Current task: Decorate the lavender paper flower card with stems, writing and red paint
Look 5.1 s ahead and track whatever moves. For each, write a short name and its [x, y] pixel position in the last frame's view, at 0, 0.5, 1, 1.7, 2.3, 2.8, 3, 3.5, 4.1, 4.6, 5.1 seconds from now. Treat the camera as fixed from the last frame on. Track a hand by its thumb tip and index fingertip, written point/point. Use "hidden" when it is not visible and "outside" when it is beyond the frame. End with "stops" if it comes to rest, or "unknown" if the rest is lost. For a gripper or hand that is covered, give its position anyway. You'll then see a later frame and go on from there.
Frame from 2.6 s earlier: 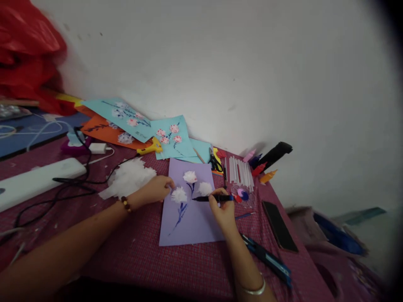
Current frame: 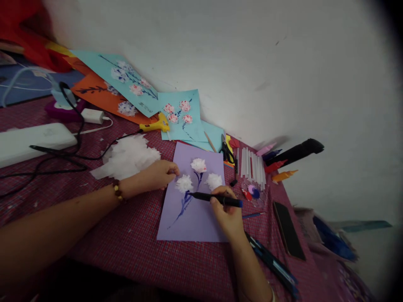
black brush pen with blue end: [216, 198] [212, 199] [225, 198] [259, 187] [283, 198] [280, 199] [285, 200] [240, 192] [224, 193] [232, 190] [248, 189]
left hand: [174, 177]/[178, 178] [175, 177]/[178, 178] [174, 177]/[177, 177] [177, 174]/[179, 159] [177, 175]/[170, 176] [176, 174]/[171, 174] stops
right hand: [213, 198]/[214, 197] [208, 198]/[208, 197] [221, 194]/[221, 197] [259, 185]/[259, 185] [281, 196]/[278, 197] [276, 197]/[278, 202] [283, 196]/[285, 202] [240, 190]/[240, 190] [224, 192]/[223, 191] [230, 189]/[229, 189] [250, 187]/[249, 187]

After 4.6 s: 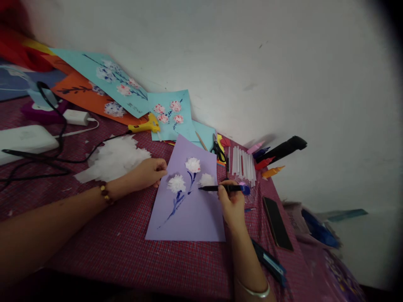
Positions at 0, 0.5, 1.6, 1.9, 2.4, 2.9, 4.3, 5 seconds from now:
black brush pen with blue end: [222, 188] [237, 186] [284, 193] [300, 198] [300, 200] [302, 200] [278, 195] [267, 195]
left hand: [168, 174]/[164, 175] [168, 173]/[164, 174] [165, 165]/[162, 164] [222, 173]/[220, 176] [253, 187]/[249, 180] [241, 180]/[239, 182] [184, 161]/[176, 166] [178, 166]/[174, 169]
right hand: [220, 187]/[220, 187] [239, 184]/[238, 184] [289, 191]/[284, 192] [309, 199]/[302, 197] [311, 202]/[299, 197] [312, 201]/[302, 199] [283, 193]/[278, 193] [269, 192]/[269, 197]

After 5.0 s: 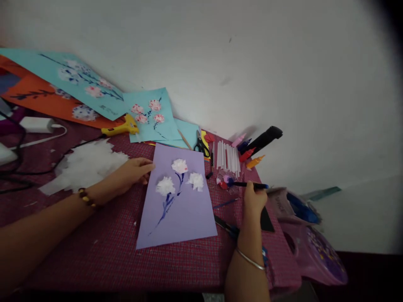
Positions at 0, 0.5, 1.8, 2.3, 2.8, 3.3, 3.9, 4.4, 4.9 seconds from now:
lavender paper flower card: [177, 195] [177, 194] [175, 193] [175, 193] [175, 193] [178, 183] [180, 191] [177, 180] [176, 182]
black brush pen with blue end: [249, 185] [227, 182] [211, 183] [211, 183] [216, 182] [237, 173] [232, 175] [224, 177] [216, 190]
left hand: [157, 166]/[155, 169] [155, 171]/[151, 175] [154, 170]/[149, 173] [153, 170]/[148, 174] [153, 170]/[148, 173] [151, 165]/[145, 168] [150, 179]/[148, 177] [148, 168]/[145, 169] [151, 166]/[147, 167]
right hand: [250, 182]/[250, 186] [231, 180]/[229, 180] [211, 181]/[212, 180] [210, 181]/[211, 181] [218, 180]/[218, 180] [251, 178]/[247, 178] [242, 176]/[239, 176] [231, 180]/[230, 177] [222, 180]/[216, 185]

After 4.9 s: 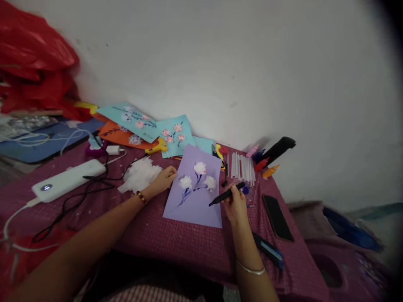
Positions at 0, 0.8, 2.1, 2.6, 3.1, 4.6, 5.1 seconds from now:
black brush pen with blue end: [227, 194] [196, 212] [238, 215] [265, 196] [265, 196] [215, 212] [213, 215]
left hand: [178, 175]/[175, 176] [177, 183]/[182, 178] [178, 182]/[180, 179] [178, 178]/[178, 176] [178, 181]/[179, 178] stops
right hand: [232, 185]/[228, 190] [195, 214]/[196, 211] [240, 215]/[240, 215] [265, 195]/[264, 194] [261, 193]/[262, 193] [214, 211]/[213, 210] [213, 213]/[213, 214]

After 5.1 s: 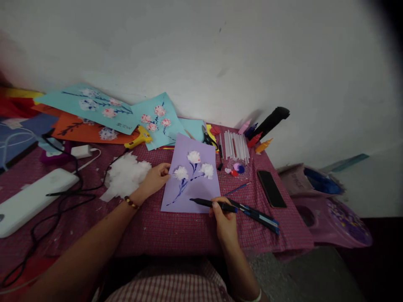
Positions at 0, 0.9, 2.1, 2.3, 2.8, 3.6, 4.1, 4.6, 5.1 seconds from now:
black brush pen with blue end: [215, 205] [196, 220] [210, 216] [209, 215] [220, 218] [198, 216] [215, 217] [225, 216] [221, 217]
right hand: [214, 203]/[214, 203] [193, 224]/[188, 223] [208, 218]/[206, 214] [207, 216]/[205, 212] [217, 218]/[216, 216] [195, 219]/[193, 215] [213, 217]/[212, 214] [224, 215]/[223, 212] [220, 215]/[220, 214]

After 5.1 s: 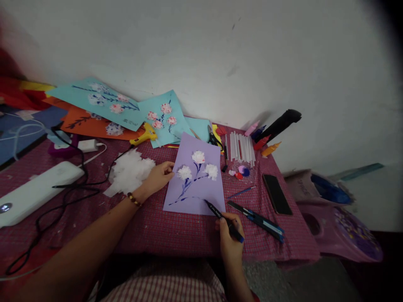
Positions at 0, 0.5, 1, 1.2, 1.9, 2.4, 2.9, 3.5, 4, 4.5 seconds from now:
lavender paper flower card: [196, 176] [196, 178] [196, 184] [196, 182] [200, 183] [194, 199] [195, 204] [194, 201] [196, 194] [198, 196]
black brush pen with blue end: [224, 220] [234, 217] [227, 168] [239, 166] [260, 166] [249, 165] [243, 166] [247, 166] [276, 172] [273, 172]
left hand: [173, 174]/[176, 170] [172, 175]/[175, 171] [173, 173]/[172, 176] [175, 173]/[171, 177] [187, 168]/[181, 167] [181, 181]/[173, 183] [179, 170]/[173, 179] [179, 176]/[173, 178] [177, 171]/[169, 174] [178, 173]/[170, 176]
right hand: [222, 218]/[222, 217] [233, 215]/[232, 213] [236, 164]/[232, 164] [246, 164]/[244, 164] [268, 163]/[261, 167] [255, 162]/[252, 166] [249, 164]/[247, 165] [253, 164]/[252, 164] [280, 171]/[279, 176] [278, 172]/[276, 173]

